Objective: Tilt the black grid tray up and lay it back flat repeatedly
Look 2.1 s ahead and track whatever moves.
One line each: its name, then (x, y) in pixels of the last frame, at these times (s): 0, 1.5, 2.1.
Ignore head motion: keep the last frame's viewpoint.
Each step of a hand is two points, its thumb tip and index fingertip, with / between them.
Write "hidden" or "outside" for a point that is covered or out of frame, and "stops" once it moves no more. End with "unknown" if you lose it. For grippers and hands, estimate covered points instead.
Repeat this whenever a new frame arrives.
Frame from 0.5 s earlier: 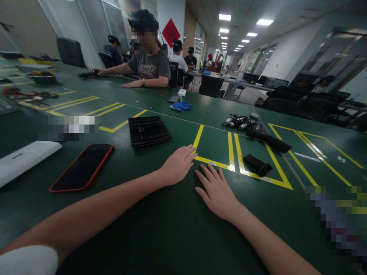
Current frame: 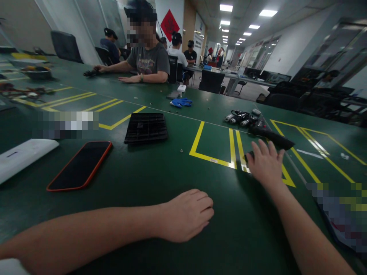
black grid tray: (146, 128) (145, 128) (191, 153)
small black plastic bracket: (250, 158) (257, 156) (222, 169)
left hand: (209, 227)/(212, 220) (143, 130)/(145, 128) (185, 151)/(178, 149)
right hand: (245, 154)/(249, 145) (249, 156)/(255, 152) (211, 171)/(210, 162)

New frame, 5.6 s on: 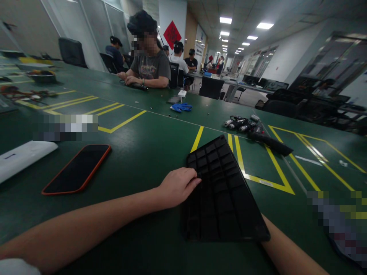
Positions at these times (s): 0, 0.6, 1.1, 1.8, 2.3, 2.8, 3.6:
black grid tray: (221, 195) (221, 195) (180, 136) (153, 130) stops
small black plastic bracket: hidden hidden (240, 157) (256, 165) (256, 165) (249, 161) (249, 161)
left hand: (198, 180)/(195, 184) (199, 188)/(199, 174) (173, 140)/(166, 139) (184, 159)/(197, 154) (212, 219)/(222, 198) (195, 170)/(192, 167) (160, 132)/(150, 132)

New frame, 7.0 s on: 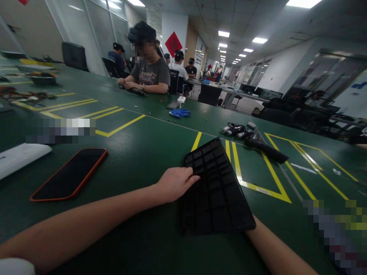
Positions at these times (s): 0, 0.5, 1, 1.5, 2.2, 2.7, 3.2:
black grid tray: (214, 191) (214, 191) (207, 175) (152, 137) stops
left hand: (197, 177)/(189, 183) (193, 175)/(191, 170) (191, 174)/(188, 164) (157, 137)/(147, 140) (189, 173)/(196, 168) (203, 217)/(211, 209) (177, 163)/(178, 164)

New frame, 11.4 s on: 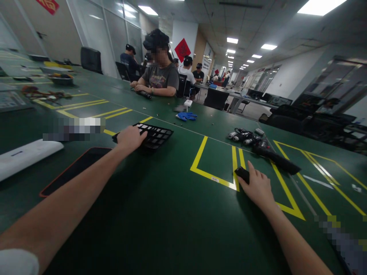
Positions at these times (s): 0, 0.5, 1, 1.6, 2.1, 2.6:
small black plastic bracket: (243, 175) (249, 180) (249, 180) (240, 176) stops
left hand: (147, 132)/(141, 137) (176, 173)/(191, 167) (201, 266)/(219, 221) outside/(222, 234) (175, 170)/(173, 171) (153, 132)/(147, 136)
right hand: (240, 175)/(249, 161) (198, 206)/(194, 185) (234, 177)/(234, 163) (238, 178)/(239, 167) stops

